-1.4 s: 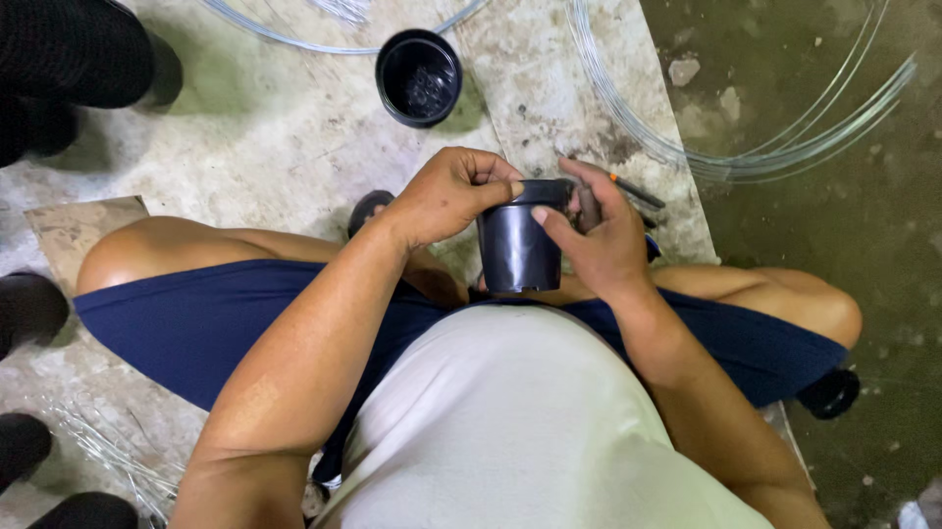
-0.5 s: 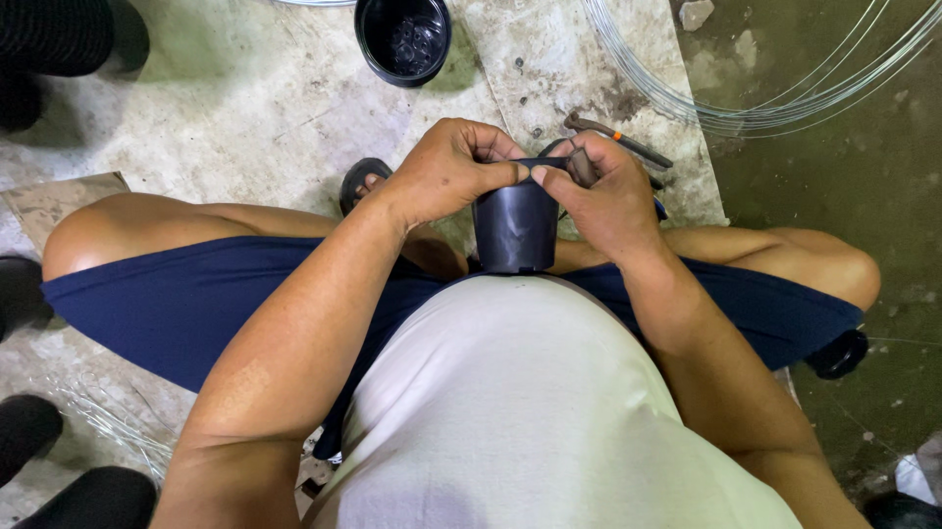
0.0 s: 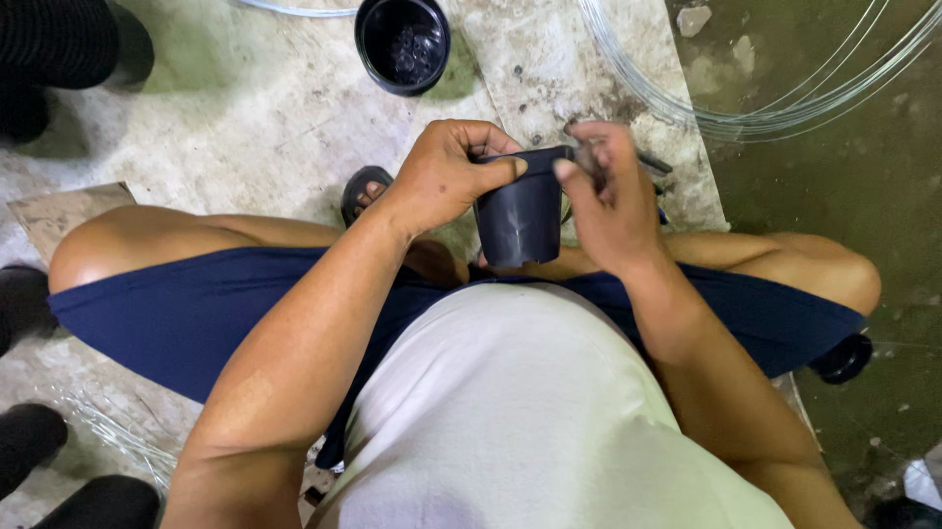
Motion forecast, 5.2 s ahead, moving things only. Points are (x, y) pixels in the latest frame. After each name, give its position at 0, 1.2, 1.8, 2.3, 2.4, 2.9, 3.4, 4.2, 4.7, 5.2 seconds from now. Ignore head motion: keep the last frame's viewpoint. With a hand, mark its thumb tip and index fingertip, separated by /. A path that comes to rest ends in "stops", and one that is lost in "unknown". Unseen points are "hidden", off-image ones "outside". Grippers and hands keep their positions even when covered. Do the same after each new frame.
black plastic pot: (520, 207) (515, 194) (491, 152) (490, 153) (501, 149) (532, 172) (555, 162) (557, 130) (521, 129) (526, 141)
awl with gray-brown handle: (587, 163) (567, 190) (543, 189) (532, 189) (553, 195) (577, 204) (612, 217) (579, 207) (585, 181) (579, 190)
left hand: (521, 166)/(520, 162) (517, 164)/(521, 159) (518, 184)/(522, 166) (516, 193)/(524, 177) (522, 192)/(529, 178) (546, 194)/(553, 181) (528, 132)/(533, 116) (513, 127)/(519, 110) (494, 105)/(500, 92) (510, 121)/(509, 114)
right hand: (563, 167)/(577, 137) (552, 193)/(550, 166) (535, 191)/(538, 172) (524, 196)/(522, 194) (537, 196)/(536, 188) (575, 213)/(563, 204) (554, 245)/(617, 163) (626, 142)/(539, 167) (552, 185)/(562, 140) (542, 200)/(557, 145)

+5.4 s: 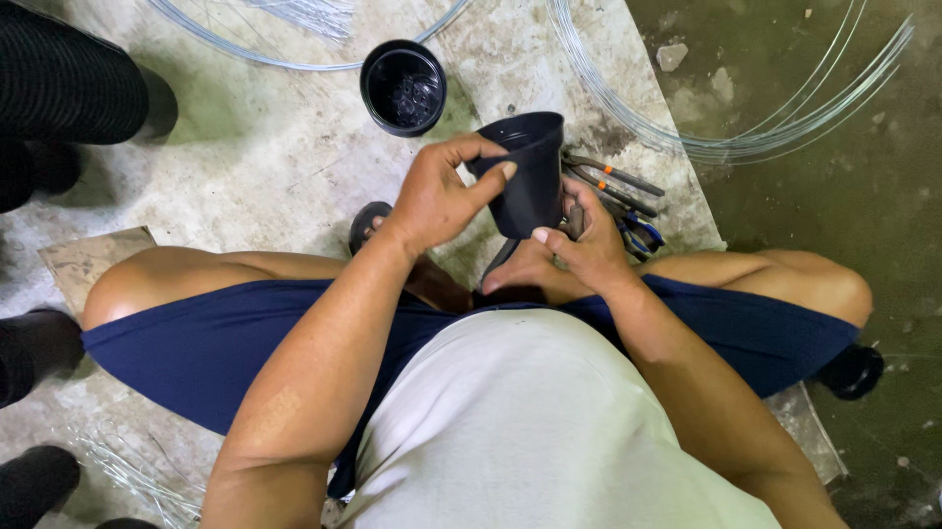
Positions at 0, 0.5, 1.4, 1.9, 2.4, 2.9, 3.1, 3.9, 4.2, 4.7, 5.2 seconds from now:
black plastic pot: (523, 176) (525, 177) (510, 187) (506, 191) (506, 192) (510, 194) (510, 193) (509, 194) (507, 196) (504, 200) (491, 194)
awl with gray-brown handle: (574, 219) (571, 221) (561, 223) (557, 223) (557, 224) (571, 224) (573, 222) (545, 196) (544, 197) (543, 200) (521, 208)
left hand: (511, 169)/(509, 160) (519, 198)/(515, 182) (502, 164)/(497, 159) (498, 171)/(494, 167) (499, 168)/(496, 168) (499, 168)/(496, 166) (500, 168)/(497, 167) (507, 178)/(503, 174) (506, 180)/(502, 176) (505, 182)/(502, 180) (497, 200)/(493, 197)
right hand: (540, 232)/(551, 177) (537, 242)/(548, 181) (523, 238)/(542, 179) (520, 243)/(538, 190) (522, 241)/(535, 191) (586, 201)/(574, 193) (580, 198)/(574, 191) (526, 192)/(531, 175) (526, 193)/(531, 176) (526, 197)/(528, 182) (518, 217)/(524, 204)

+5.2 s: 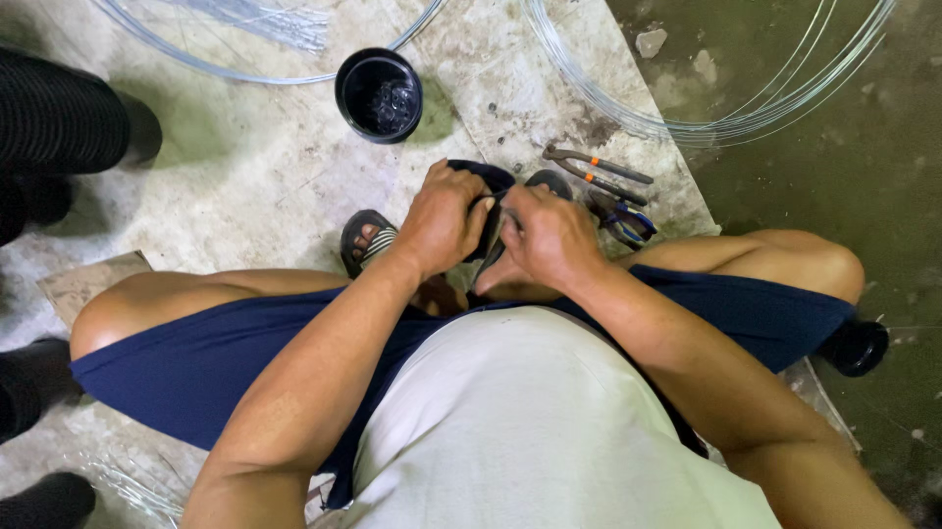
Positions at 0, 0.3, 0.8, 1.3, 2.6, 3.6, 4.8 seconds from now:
black plastic pot: (477, 198) (473, 191) (477, 177) (474, 148) (495, 44) stops
black plastic pot: (378, 96) (378, 96) (378, 96) (378, 96) (364, 88) (450, 159) (489, 222)
awl with gray-brown handle: (509, 210) (512, 205) (516, 199) hidden hidden (552, 154) (539, 157)
left hand: (485, 204)/(481, 201) (480, 207)/(485, 202) (493, 203)/(493, 192) (472, 188)/(483, 178) (404, 125)/(403, 133) (415, 126)/(416, 127) (478, 185)/(479, 190)
right hand: (507, 219)/(512, 206) (499, 226)/(498, 209) (503, 199)/(503, 194) (517, 201)/(516, 202) (546, 132)/(545, 135) (545, 156)/(533, 140) (510, 172)/(509, 158)

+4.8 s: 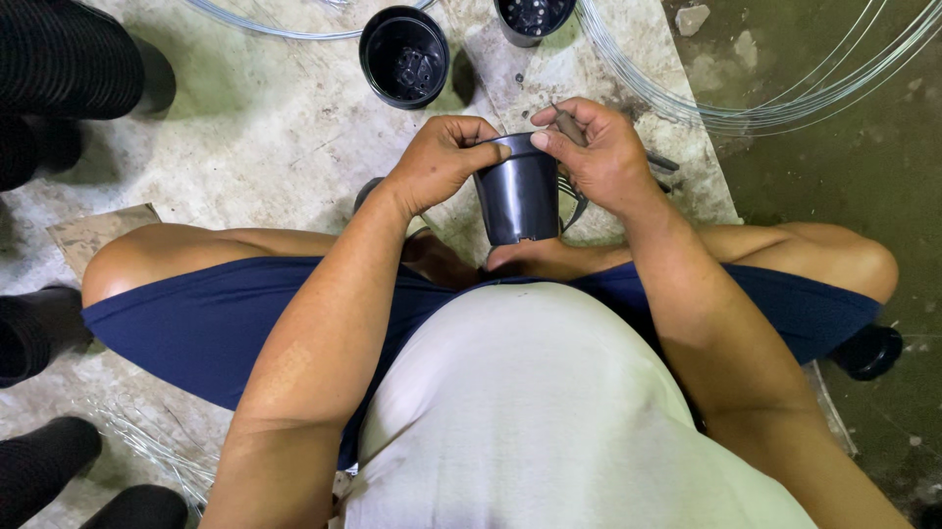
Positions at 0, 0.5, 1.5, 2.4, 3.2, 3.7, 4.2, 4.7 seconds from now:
black plastic pot: (517, 188) (516, 187) (512, 166) (510, 167) (490, 138) (514, 121) (513, 121) (551, 160)
awl with gray-brown handle: (568, 126) (565, 125) (550, 161) (547, 162) (517, 157) (555, 148) (591, 139) (603, 107)
left hand: (504, 152)/(504, 157) (505, 149)/(505, 155) (508, 143)/(504, 142) (507, 146)/(504, 147) (501, 159)/(500, 151) (519, 167)/(521, 155) (550, 171)/(556, 154) (523, 210)/(529, 213)
right hand: (537, 140)/(537, 126) (536, 139)/(535, 124) (527, 154)/(534, 139) (527, 162)/(533, 144) (517, 165)/(527, 151) (546, 170)/(543, 161) (561, 139)/(574, 128) (577, 118)/(575, 113)

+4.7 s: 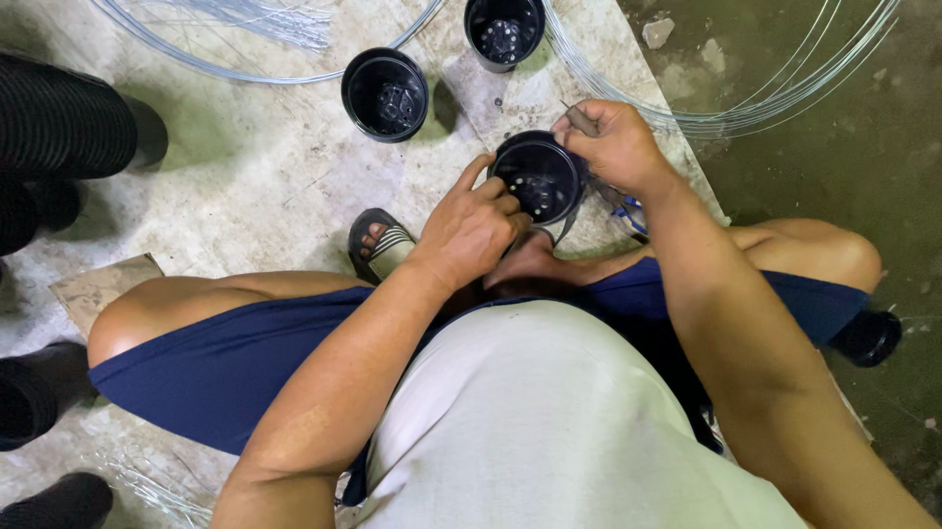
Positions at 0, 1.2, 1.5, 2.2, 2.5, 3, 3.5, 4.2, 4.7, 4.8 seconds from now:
black plastic pot: (534, 178) (511, 211) (509, 207) (508, 204) (507, 204) (503, 195) stops
awl with gray-brown handle: (581, 122) (561, 144) (557, 143) (555, 138) (554, 138) (560, 156) (532, 184) stops
left hand: (510, 229)/(517, 231) (499, 181)/(501, 185) (497, 177)/(497, 180) stops
right hand: (557, 135)/(555, 130) (534, 154)/(550, 165) (531, 150)/(544, 159) (529, 146)/(538, 149) (530, 146)/(538, 151) (543, 153)/(535, 141) (513, 184)/(511, 165) stops

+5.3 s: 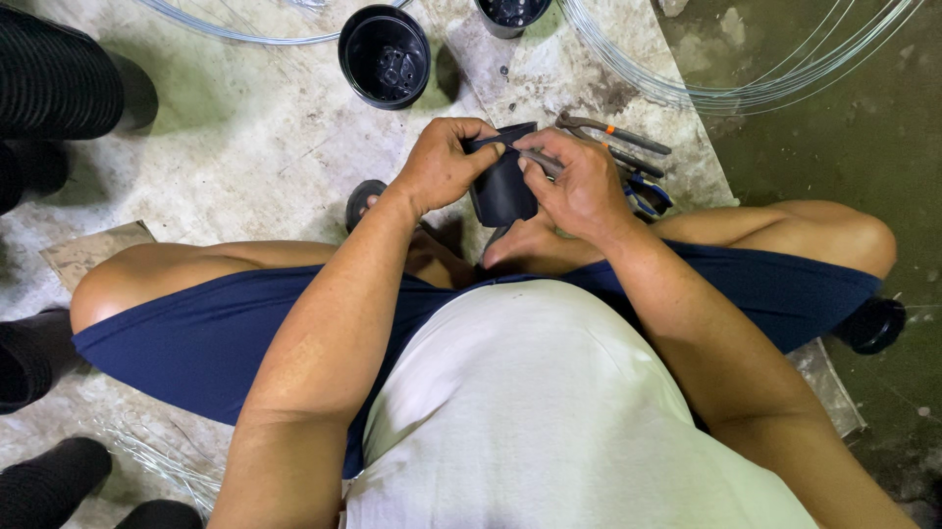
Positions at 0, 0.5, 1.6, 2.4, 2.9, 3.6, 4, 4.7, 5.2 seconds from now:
black plastic pot: (502, 175) (493, 169) (493, 144) (516, 43) outside outside stops
black plastic pot: (384, 57) (384, 57) (384, 57) (384, 57) (384, 57) (380, 50) (376, 43) (485, 143) (504, 172)
awl with gray-brown handle: (540, 162) (537, 168) hidden hidden hidden (564, 132) (549, 140) hidden hidden
left hand: (499, 150)/(501, 151) (499, 162)/(509, 146) (520, 172)/(540, 153) (524, 141)/(532, 86) (417, 103)/(411, 100) (410, 90)/(409, 99) (410, 85)/(407, 86) (453, 89)/(461, 92) (485, 122)/(490, 124)
right hand: (523, 162)/(519, 145) (526, 174)/(524, 153) (551, 176)/(548, 175) (573, 82)/(572, 78) outside (540, 132)/(534, 124) (532, 146)/(530, 136) (556, 120)/(550, 76) (533, 133)/(532, 120)

